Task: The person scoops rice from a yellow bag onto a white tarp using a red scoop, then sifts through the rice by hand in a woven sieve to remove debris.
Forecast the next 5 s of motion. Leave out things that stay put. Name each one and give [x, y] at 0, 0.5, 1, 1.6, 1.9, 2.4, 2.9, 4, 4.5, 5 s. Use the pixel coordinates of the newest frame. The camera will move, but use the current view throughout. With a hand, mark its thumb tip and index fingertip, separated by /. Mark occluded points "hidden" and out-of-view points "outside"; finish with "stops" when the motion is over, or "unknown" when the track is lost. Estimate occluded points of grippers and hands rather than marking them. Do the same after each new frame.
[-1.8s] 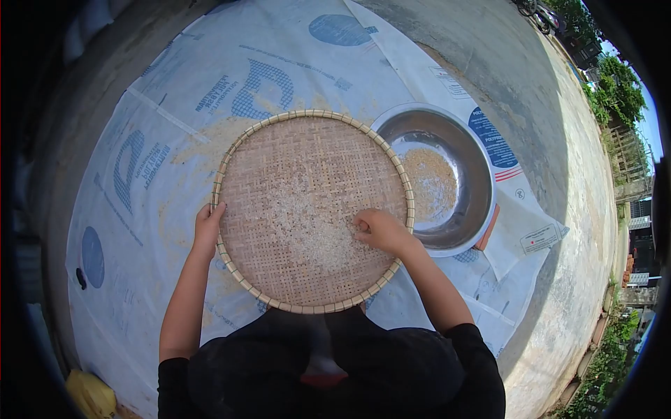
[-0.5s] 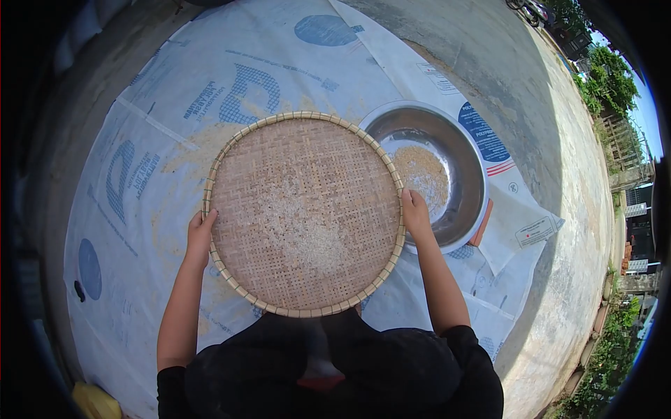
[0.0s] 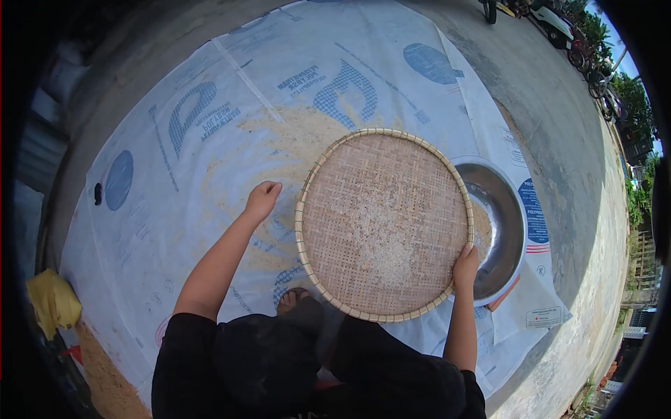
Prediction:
left hand: [280, 183]/[279, 187] [297, 187]/[285, 164] [332, 185]/[334, 174] [303, 189]/[316, 192] [272, 160]/[284, 160] [371, 182]/[384, 183] [326, 174]/[326, 168] [296, 195]/[298, 193] stops
right hand: [468, 243]/[466, 248] [467, 245]/[466, 251] [465, 244]/[464, 250] [468, 248]/[469, 251] [469, 249]/[469, 254] [469, 250]/[469, 254] [469, 249]/[469, 252] [457, 232]/[463, 230] [380, 236]/[382, 230] [376, 233]/[378, 230]

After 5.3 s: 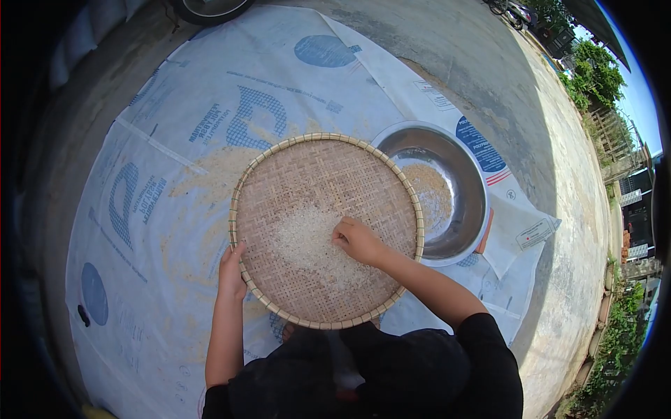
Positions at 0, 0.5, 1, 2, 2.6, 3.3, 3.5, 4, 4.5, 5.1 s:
right hand: [336, 242]/[337, 239] [335, 241]/[336, 239] [421, 201]/[433, 187] [346, 242]/[347, 239] [433, 204]/[436, 200] [347, 255]/[348, 252] [345, 254]/[346, 252] [344, 254]/[346, 252] [350, 250]/[351, 247] [406, 207]/[411, 198]

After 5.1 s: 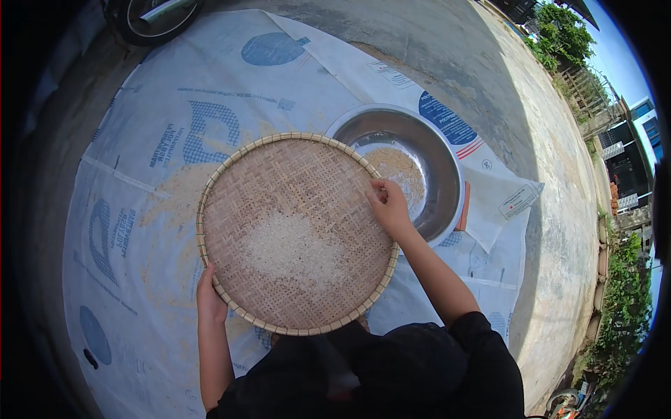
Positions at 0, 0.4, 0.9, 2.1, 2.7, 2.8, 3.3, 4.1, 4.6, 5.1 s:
right hand: [368, 198]/[372, 187] [304, 263]/[301, 257] [302, 254]/[304, 252] [286, 245]/[285, 241] [289, 243]/[289, 240] [305, 224]/[306, 220] [368, 191]/[381, 171] [293, 263]/[294, 259] [292, 263]/[294, 260] [407, 179]/[414, 170]

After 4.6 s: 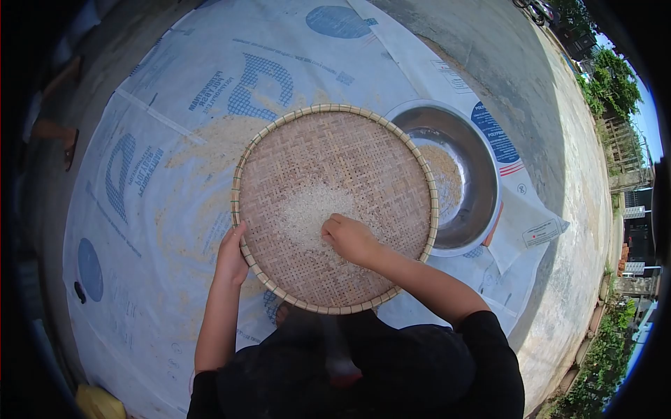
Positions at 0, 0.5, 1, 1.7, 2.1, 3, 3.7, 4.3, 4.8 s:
left hand: [241, 221]/[251, 222] [241, 222]/[252, 221] [242, 222]/[252, 221] [243, 222]/[253, 221] [243, 222]/[253, 220] [247, 222]/[255, 223] [246, 222]/[255, 223] [250, 227]/[256, 222] [253, 231]/[257, 223]
right hand: [327, 238]/[329, 235] [456, 183]/[465, 176] [332, 230]/[329, 220] [321, 240]/[323, 237] [425, 171]/[434, 160] [308, 247]/[307, 243] [413, 180]/[417, 179] [300, 226]/[298, 218] [297, 228]/[296, 223]

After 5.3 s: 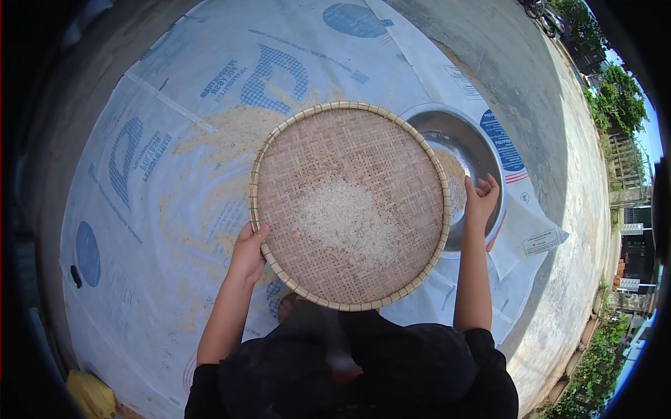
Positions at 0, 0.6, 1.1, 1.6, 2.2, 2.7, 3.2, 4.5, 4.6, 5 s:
left hand: [266, 225]/[270, 217] [278, 216]/[274, 198] [300, 211]/[299, 204] [343, 180]/[343, 179] [280, 204]/[281, 194] [294, 206]/[291, 202] [295, 206]/[294, 205] [329, 189]/[328, 186] stops
right hand: [466, 179]/[481, 176] [442, 188]/[445, 191] [442, 191]/[444, 195] stops

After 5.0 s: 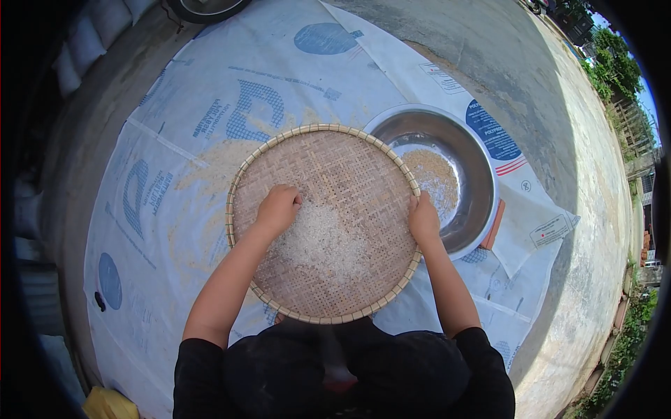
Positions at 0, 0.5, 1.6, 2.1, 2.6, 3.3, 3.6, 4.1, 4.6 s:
left hand: [296, 207]/[295, 204] [301, 205]/[299, 203] [341, 211]/[338, 207] [314, 186]/[316, 175] [273, 218]/[270, 215] [272, 218]/[269, 218] [273, 219]/[269, 218] [332, 199]/[350, 178] [271, 244]/[269, 238]

